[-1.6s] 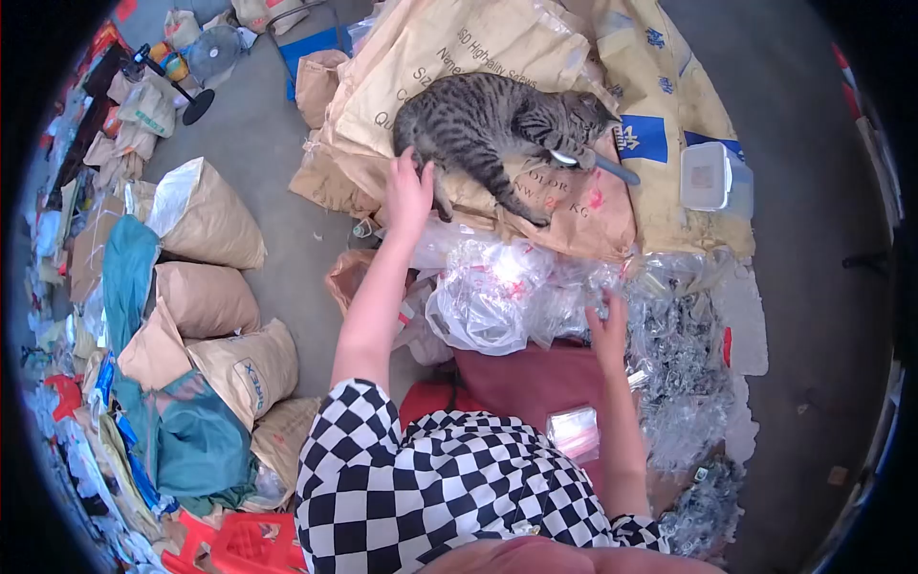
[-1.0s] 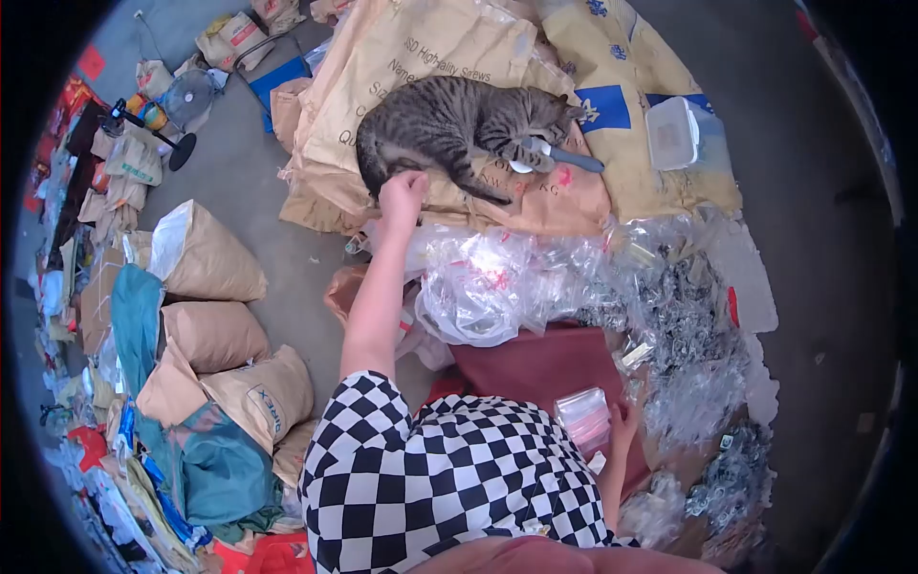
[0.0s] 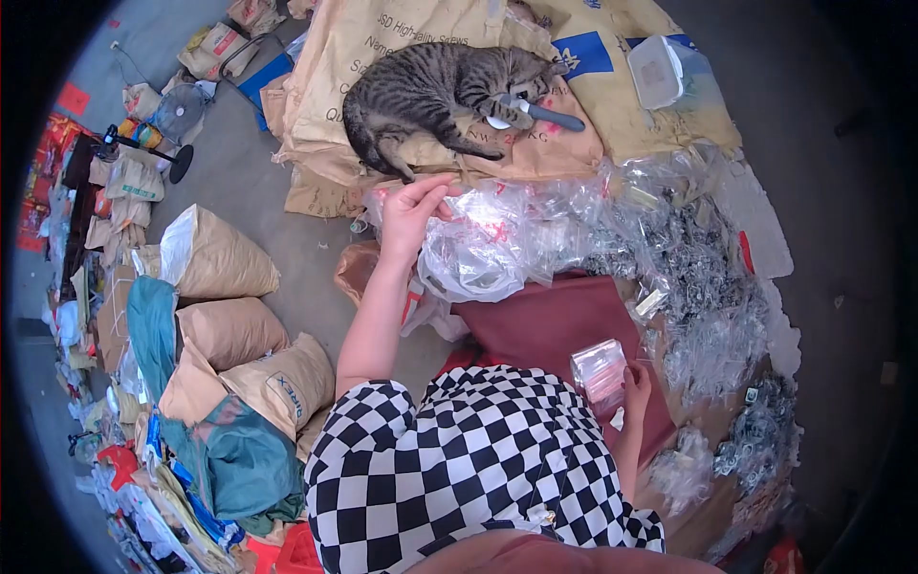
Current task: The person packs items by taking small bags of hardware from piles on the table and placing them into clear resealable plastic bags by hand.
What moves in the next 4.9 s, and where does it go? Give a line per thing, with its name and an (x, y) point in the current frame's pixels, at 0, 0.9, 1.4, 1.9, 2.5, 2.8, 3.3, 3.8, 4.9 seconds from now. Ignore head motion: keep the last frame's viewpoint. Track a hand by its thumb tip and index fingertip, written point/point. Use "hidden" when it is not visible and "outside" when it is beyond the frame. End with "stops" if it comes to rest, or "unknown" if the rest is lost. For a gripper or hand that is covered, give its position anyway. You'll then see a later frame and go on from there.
clear resealable bag: hidden hidden hidden hidden hidden (603, 344) (593, 355) (596, 348) (619, 332)
small packet of screws: hidden hidden hidden (651, 348) (651, 348) (648, 345) (663, 400) (667, 372) hidden
left hand: (442, 188)/(450, 176) (462, 342)/(459, 338) (420, 338)/(408, 317) (529, 373)/(546, 349) (609, 411)/(620, 408) (591, 342)/(593, 330) (574, 390)/(597, 367) (617, 363)/(629, 360) (608, 324)/(611, 320)
right hand: (626, 370)/(628, 362) (621, 439)/(625, 433) (622, 468)/(631, 465) (626, 489)/(633, 482) (658, 423)/(664, 415) (655, 347)/(659, 333) (669, 400)/(680, 390) (668, 371)/(675, 366) (668, 308)/(668, 305)

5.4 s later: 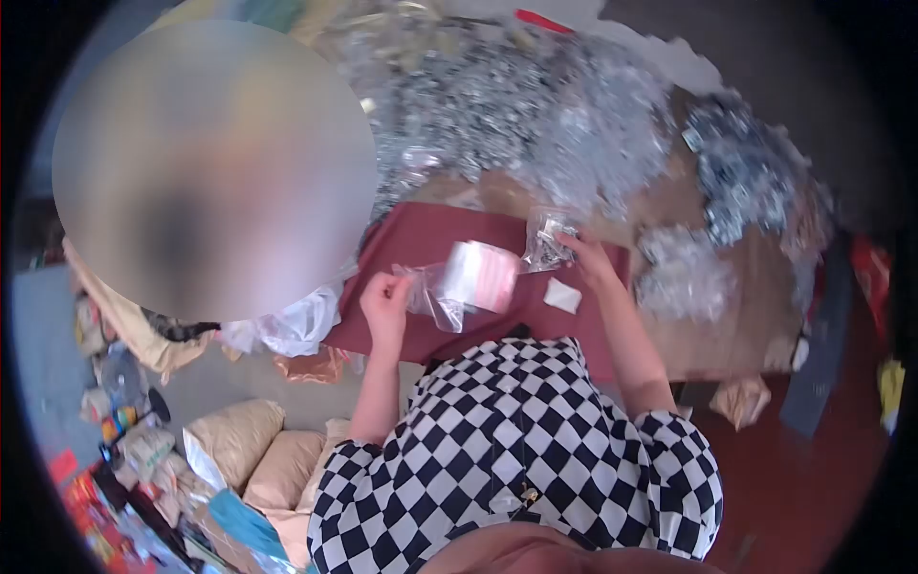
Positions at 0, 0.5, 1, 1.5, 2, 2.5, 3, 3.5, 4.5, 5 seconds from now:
clear resealable bag: (435, 294) (477, 284) (424, 261) (503, 273) (528, 314) (521, 318) (536, 324) (550, 334) (672, 269) hidden
hardware packet with brass piece: (548, 241) (593, 267) (592, 267) (529, 262) (532, 306) (533, 310) (535, 314) (538, 324) hidden hidden
left hand: (401, 280)/(400, 277) (462, 282)/(453, 273) (438, 308)/(420, 265) (501, 312)/(516, 300) (527, 348)/(534, 341) (528, 355)/(531, 347) (524, 347)/(538, 341) (539, 360)/(549, 355) (449, 304)/(453, 285) (441, 284)/(436, 285)
right hand: (556, 238)/(552, 231) (597, 284)/(615, 268) (593, 269)/(599, 261) (539, 273)/(538, 258) (543, 316)/(547, 308) (534, 328)/(531, 316) (558, 329)/(554, 307) (564, 349)/(558, 339) (680, 271)/(693, 266) (558, 218)/(569, 205)

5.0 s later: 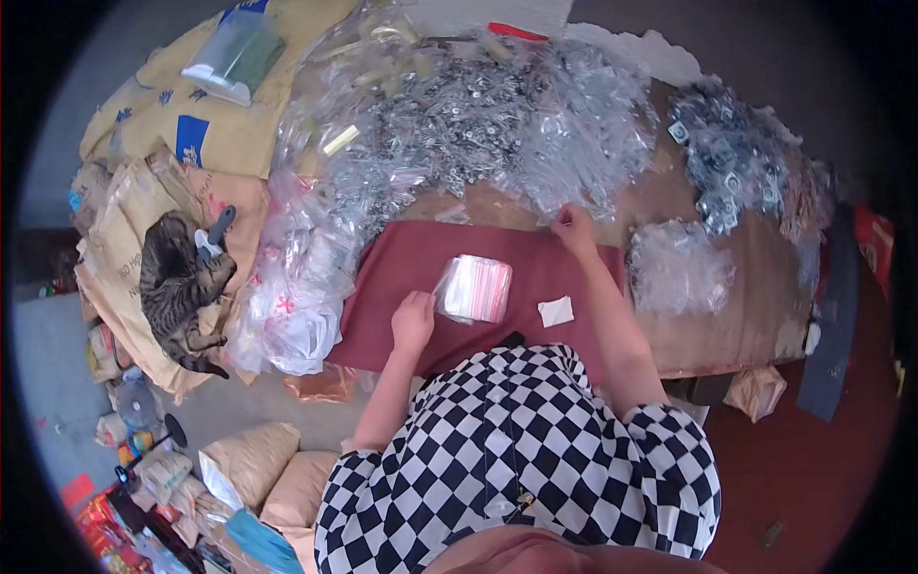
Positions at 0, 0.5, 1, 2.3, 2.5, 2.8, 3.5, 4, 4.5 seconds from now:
clear resealable bag: (448, 294) (434, 277) (428, 295) (384, 259) (418, 252) (447, 280) (516, 336) (609, 296) hidden
hardware packet with brass piece: (340, 141) (340, 141) (340, 141) (409, 161) (462, 203) (477, 273) (516, 334) (610, 296) hidden
left hand: (434, 298)/(430, 299) (413, 282)/(416, 278) (416, 279)/(401, 284) (379, 262)/(380, 255) (416, 269)/(419, 261) (462, 305)/(470, 298) (518, 368)/(531, 364) (493, 310)/(496, 268) (456, 314)/(459, 305)
right hand: (546, 225)/(557, 211) (459, 192)/(464, 166) (379, 194)/(376, 157) (431, 162)/(441, 134) (484, 198)/(487, 169) (497, 266)/(479, 245) (525, 354)/(519, 343) (640, 310)/(644, 305) (550, 236)/(541, 219)

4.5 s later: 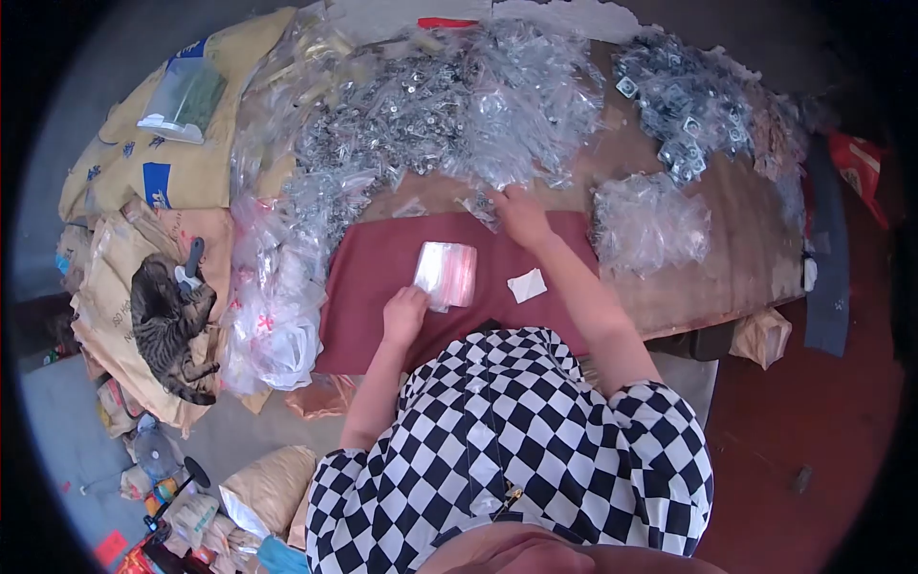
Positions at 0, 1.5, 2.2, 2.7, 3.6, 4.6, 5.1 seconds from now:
clear resealable bag: (430, 287) (379, 281) (383, 288) (373, 317) (343, 282) (381, 306) (391, 296)
small packets of metal hardware: (483, 208) (450, 171) (495, 257) (478, 226) (248, 187) (366, 326) (359, 334)
left hand: (425, 304)/(426, 294) (378, 278)/(370, 279) (394, 315)/(367, 279) (358, 317)/(359, 308) (332, 291)/(331, 283) (393, 329)/(398, 320) (405, 335)/(408, 325)
right hand: (503, 210)/(491, 195) (473, 179)/(466, 161) (495, 250)/(492, 225) (492, 209)/(492, 198) (242, 176)/(250, 172) (418, 290)/(402, 275) (390, 290)/(393, 280)

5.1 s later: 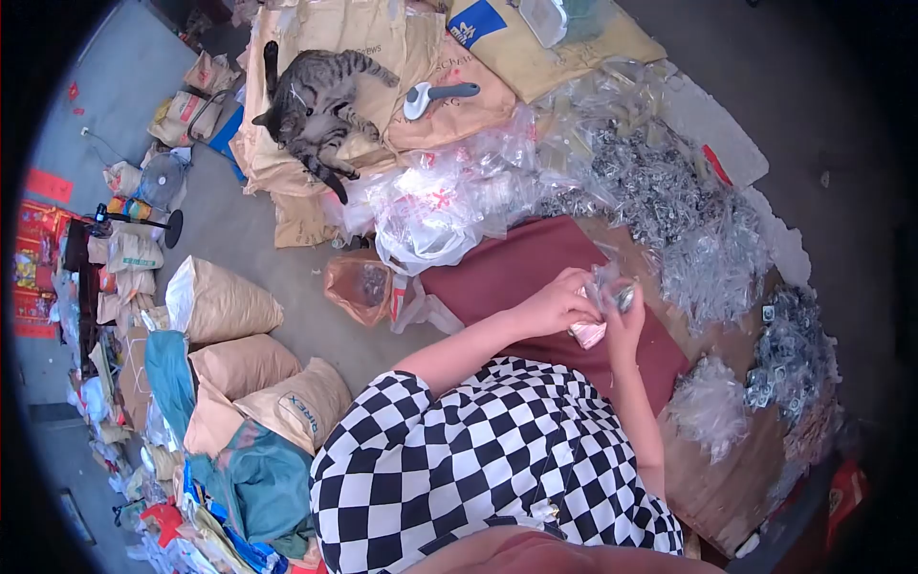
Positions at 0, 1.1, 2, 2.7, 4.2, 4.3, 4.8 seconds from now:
clear resealable bag: (608, 291) hidden (679, 405) (685, 407) (696, 414) stops
clear resealable bag: hidden hidden hidden (593, 302) (561, 256) (564, 254) (558, 274)
small packets of metal hardware: (614, 293) hidden (678, 406) hidden hidden hidden hidden
left hand: (585, 324)/(596, 320) (606, 362)/(613, 366) (564, 321)/(581, 310) (579, 303)/(580, 301) (542, 251)/(539, 245) (544, 250)/(546, 243) (544, 282)/(554, 261)
right hand: (614, 288)/(622, 285) (604, 362)/(604, 348) (695, 412)/(709, 405) (698, 400)/(710, 385) (646, 261)/(647, 254) (649, 272)/(651, 259) (617, 257)/(620, 246)

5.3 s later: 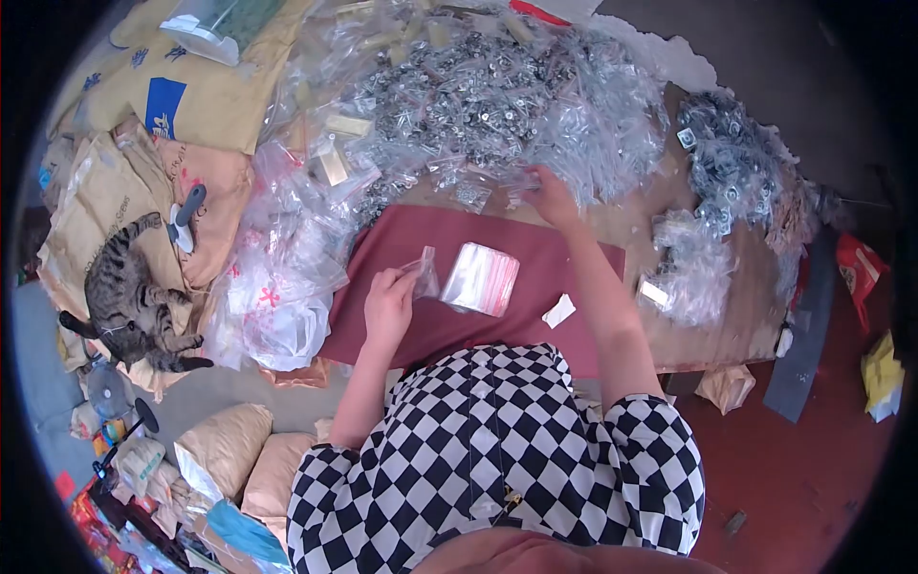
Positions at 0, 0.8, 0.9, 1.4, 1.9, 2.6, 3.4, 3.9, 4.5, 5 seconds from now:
clear resealable bag: (422, 274) (427, 270) (428, 266) (423, 274) (389, 280) (455, 290) (500, 320) (522, 357) (653, 273) (683, 244)
small packets of metal hardware: (522, 184) (525, 107) (532, 110) (437, 130) (382, 129) (462, 278) (499, 327) (524, 360) (653, 273) hidden
left hand: (411, 285)/(416, 271) (413, 273)/(416, 265) (414, 272)/(417, 264) (412, 278)/(414, 269) (367, 280)/(368, 269) (447, 315)/(462, 309) (497, 344)/(511, 341) (507, 373)/(525, 374) (466, 309)/(474, 277) (459, 310)/(462, 301)
right hand: (521, 191)/(529, 164) (524, 108)/(534, 98) (526, 112)/(540, 102) (432, 135)/(434, 109) (375, 140)/(385, 127) (470, 281)/(462, 270) (513, 331)/(508, 319) (537, 373)/(526, 365) (663, 288)/(668, 283) (656, 244)/(674, 230)

